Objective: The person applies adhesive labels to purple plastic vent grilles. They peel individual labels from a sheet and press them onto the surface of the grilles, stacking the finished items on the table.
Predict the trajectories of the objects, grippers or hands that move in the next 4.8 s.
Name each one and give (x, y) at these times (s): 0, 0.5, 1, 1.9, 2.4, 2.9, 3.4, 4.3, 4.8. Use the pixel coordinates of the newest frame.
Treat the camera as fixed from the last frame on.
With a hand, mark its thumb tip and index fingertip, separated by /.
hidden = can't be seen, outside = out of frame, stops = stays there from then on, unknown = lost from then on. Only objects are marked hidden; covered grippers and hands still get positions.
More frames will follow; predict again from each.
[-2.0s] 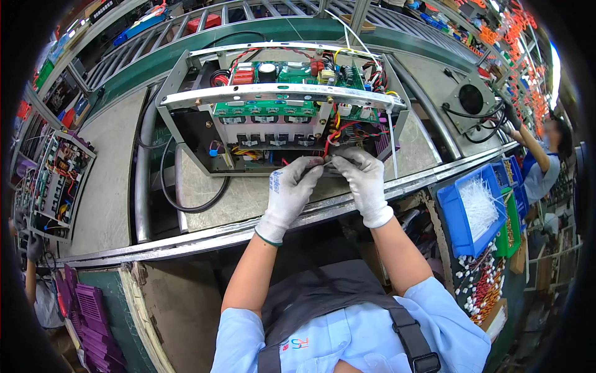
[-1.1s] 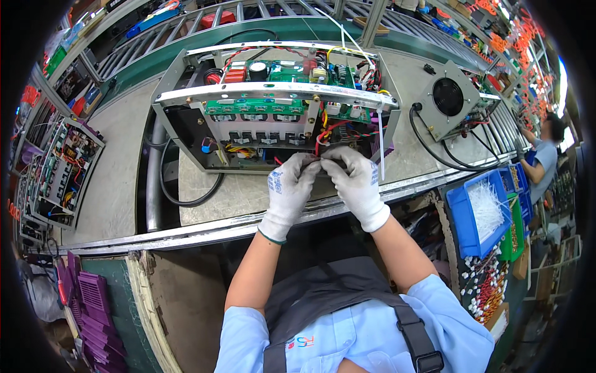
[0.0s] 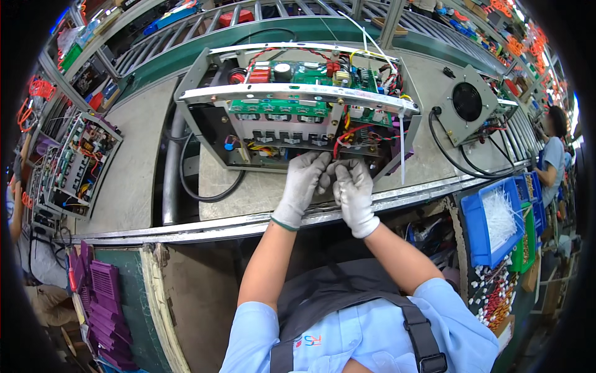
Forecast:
purple vent grille: (105, 280) (105, 280) (105, 280) (105, 280) (105, 280) (105, 280) (105, 280) (117, 272) (129, 302)
red wire: (335, 151) (320, 155) hidden hidden hidden hidden hidden hidden hidden
left hand: (325, 152)/(329, 162) (296, 154)/(294, 149) (221, 330)/(214, 323) (169, 363)/(165, 349) outside unknown
right hand: (338, 166)/(336, 166) (337, 196)/(341, 165) (371, 119)/(380, 103) (143, 303)/(156, 326) outside unknown

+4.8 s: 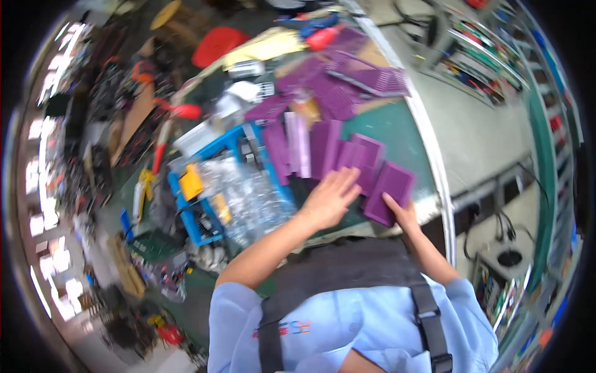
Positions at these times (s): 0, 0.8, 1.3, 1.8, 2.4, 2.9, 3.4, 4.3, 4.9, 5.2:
large black label sheet: (197, 139) (198, 130) (253, 183) (314, 192) (317, 187) (302, 176) (337, 190) (263, 180) (255, 185) (255, 185)
small partly used label sheet: hidden hidden hidden hidden (222, 139) (199, 134) (171, 126) (236, 215) (325, 233) (330, 233)
purple vent grille: (390, 193) (387, 202) (387, 202) (387, 202) (387, 202) (387, 202) (387, 202) (387, 202) (376, 211) (379, 214)
clear plastic bag: (244, 198) (244, 198) (244, 198) (236, 195) (260, 227) stops
left hand: (346, 209)/(359, 187) (182, 133)/(183, 126) (225, 202)/(226, 192) (193, 168)/(195, 162) (212, 143)/(213, 132) (194, 136)/(194, 130) (164, 131)/(168, 126) (214, 230)/(210, 218) (317, 225)/(317, 220) (318, 226)/(319, 223)
right hand: (385, 197)/(391, 190) (428, 210)/(423, 217) (282, 213)/(280, 154) (318, 200)/(313, 183) (323, 188)/(330, 176) (307, 178)/(313, 167) (363, 197)/(366, 189) (293, 214)/(304, 167) (376, 217)/(403, 190) (363, 253)/(369, 229)

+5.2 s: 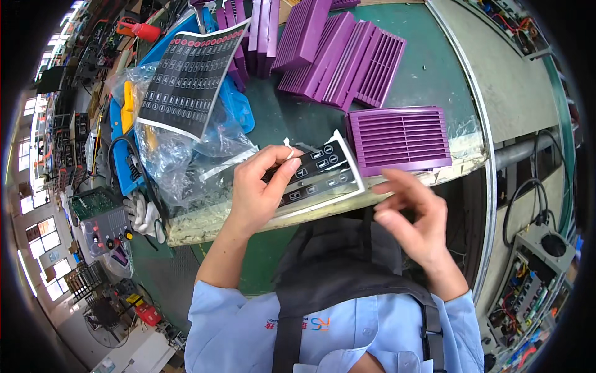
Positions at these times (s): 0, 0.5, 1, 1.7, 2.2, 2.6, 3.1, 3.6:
small partly used label sheet: (315, 175) (343, 190) (350, 253) (391, 239) (369, 257) (355, 279) (345, 317) (331, 308)
left hand: (293, 162)/(295, 157) (244, 157)/(237, 154) (317, 225)/(312, 212) (390, 232)/(403, 223) (369, 246)/(377, 237) (359, 272)/(367, 270) (354, 308)/(358, 306) (335, 298)/(336, 296)
right hand: (377, 213)/(386, 169) (365, 177)/(360, 184) (408, 257)/(397, 229) (410, 232)/(400, 225) (385, 250)/(379, 243) (372, 280)/(368, 272) (366, 321)/(359, 314) (347, 307)/(342, 303)

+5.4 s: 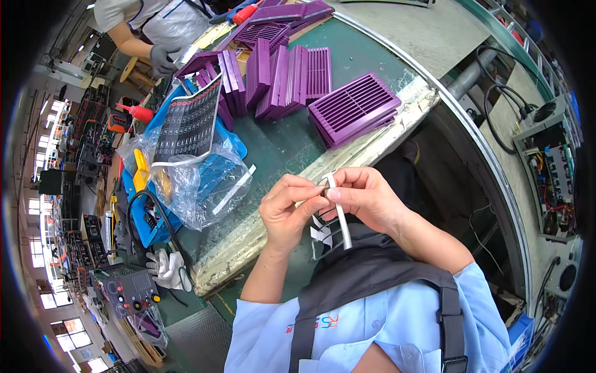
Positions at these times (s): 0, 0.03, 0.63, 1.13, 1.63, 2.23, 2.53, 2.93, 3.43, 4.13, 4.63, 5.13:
small partly used label sheet: (328, 216) (326, 216) (326, 215) (331, 211) (284, 172) (304, 180) (304, 175) (301, 171) (290, 174) (318, 181) (334, 190) (275, 185)
black label strip: hidden hidden hidden hidden hidden hidden hidden hidden hidden (313, 173) (328, 177) (372, 111)
left hand: (326, 202)/(320, 189) (326, 201)/(320, 189) (326, 198)/(323, 187) (326, 195)/(324, 181) (280, 182)/(266, 168) (283, 172)/(281, 161) (299, 173)/(296, 160) (300, 172)/(295, 159) (307, 182)/(307, 166) (278, 178)/(284, 176) (303, 186)/(308, 186) (232, 199)/(233, 198)
right hand: (332, 190)/(326, 192) (332, 190)/(326, 192) (335, 187)/(331, 189) (338, 179)/(334, 185) (292, 167)/(293, 162) (305, 168)/(300, 156) (306, 171)/(303, 157) (302, 169)/(297, 153) (318, 175)/(315, 173) (341, 186)/(335, 164) (324, 186)/(321, 175) (430, 105)/(417, 98)

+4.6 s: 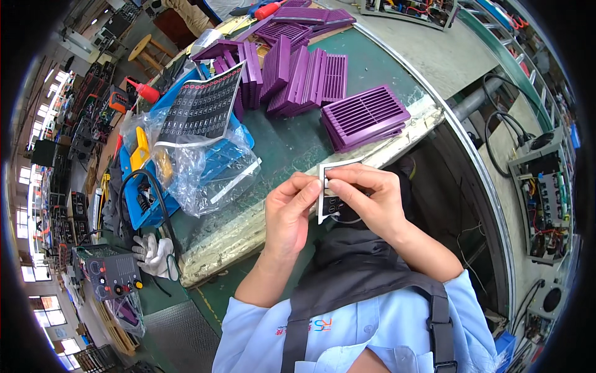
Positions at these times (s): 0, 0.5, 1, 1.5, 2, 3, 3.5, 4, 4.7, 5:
small partly used label sheet: (339, 191) (276, 182) (228, 213) stops
black label strip: (337, 177) (383, 121) (344, 158) (372, 172) (284, 179) (312, 185) (315, 182) (314, 185) (318, 181) (318, 182)
purple vent grille: (365, 116) (365, 116) (365, 116) (365, 116) (365, 117) (300, 163) stops
purple vent grille: (373, 139) (373, 139) (373, 139) (373, 139) (367, 142) (367, 102) stops
left hand: (312, 183)/(316, 184) (232, 190)/(233, 189) (336, 174)/(343, 168) (366, 178)/(364, 163) (281, 190)/(279, 190) (309, 185)/(302, 190) (313, 184)/(305, 191) (313, 188)/(303, 193) stops
right hand: (332, 185)/(330, 175) (438, 122)/(427, 114) (355, 227)/(358, 213) (392, 175)/(384, 156) (391, 136)/(373, 86) (342, 188)/(336, 127) (343, 183)/(331, 133) (356, 171)/(337, 129) (341, 167)/(334, 132) (341, 170)/(332, 134)

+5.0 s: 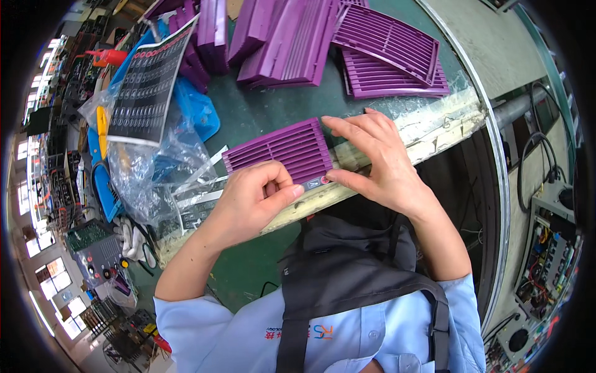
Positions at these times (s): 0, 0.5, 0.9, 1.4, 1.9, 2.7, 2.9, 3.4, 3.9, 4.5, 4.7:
small partly used label sheet: (197, 203) (197, 203) (197, 203) (197, 203) (197, 203) (197, 203) (197, 203) (197, 203) (197, 203) (237, 194) (246, 182)
black label strip: (300, 187) (291, 186) (294, 188) (294, 188) (296, 185) (285, 186) (274, 189) (273, 192) hidden hidden hidden
purple vent grille: (278, 154) (278, 154) (278, 154) (278, 154) (278, 154) (278, 154) (278, 154) (268, 164) (437, 9) (402, 5) (407, 19)
left hand: (299, 193)/(285, 195) (267, 194)/(260, 184) (270, 196)/(261, 187) (270, 194)/(262, 186) (272, 192)/(263, 186) (275, 185)/(261, 180) (255, 191)/(240, 190) (246, 218)/(246, 199) (223, 227)/(218, 216) (248, 206)/(241, 201) (261, 195)/(257, 187)
right hand: (334, 172)/(329, 121) (340, 167)/(330, 119) (340, 168)/(333, 119) (344, 163)/(338, 123) (344, 179)/(335, 172) (311, 215)/(284, 175) (313, 212)/(281, 174) (298, 203)/(271, 157) (435, 28)/(450, 5) (413, 9)/outside (312, 159)/(312, 119)

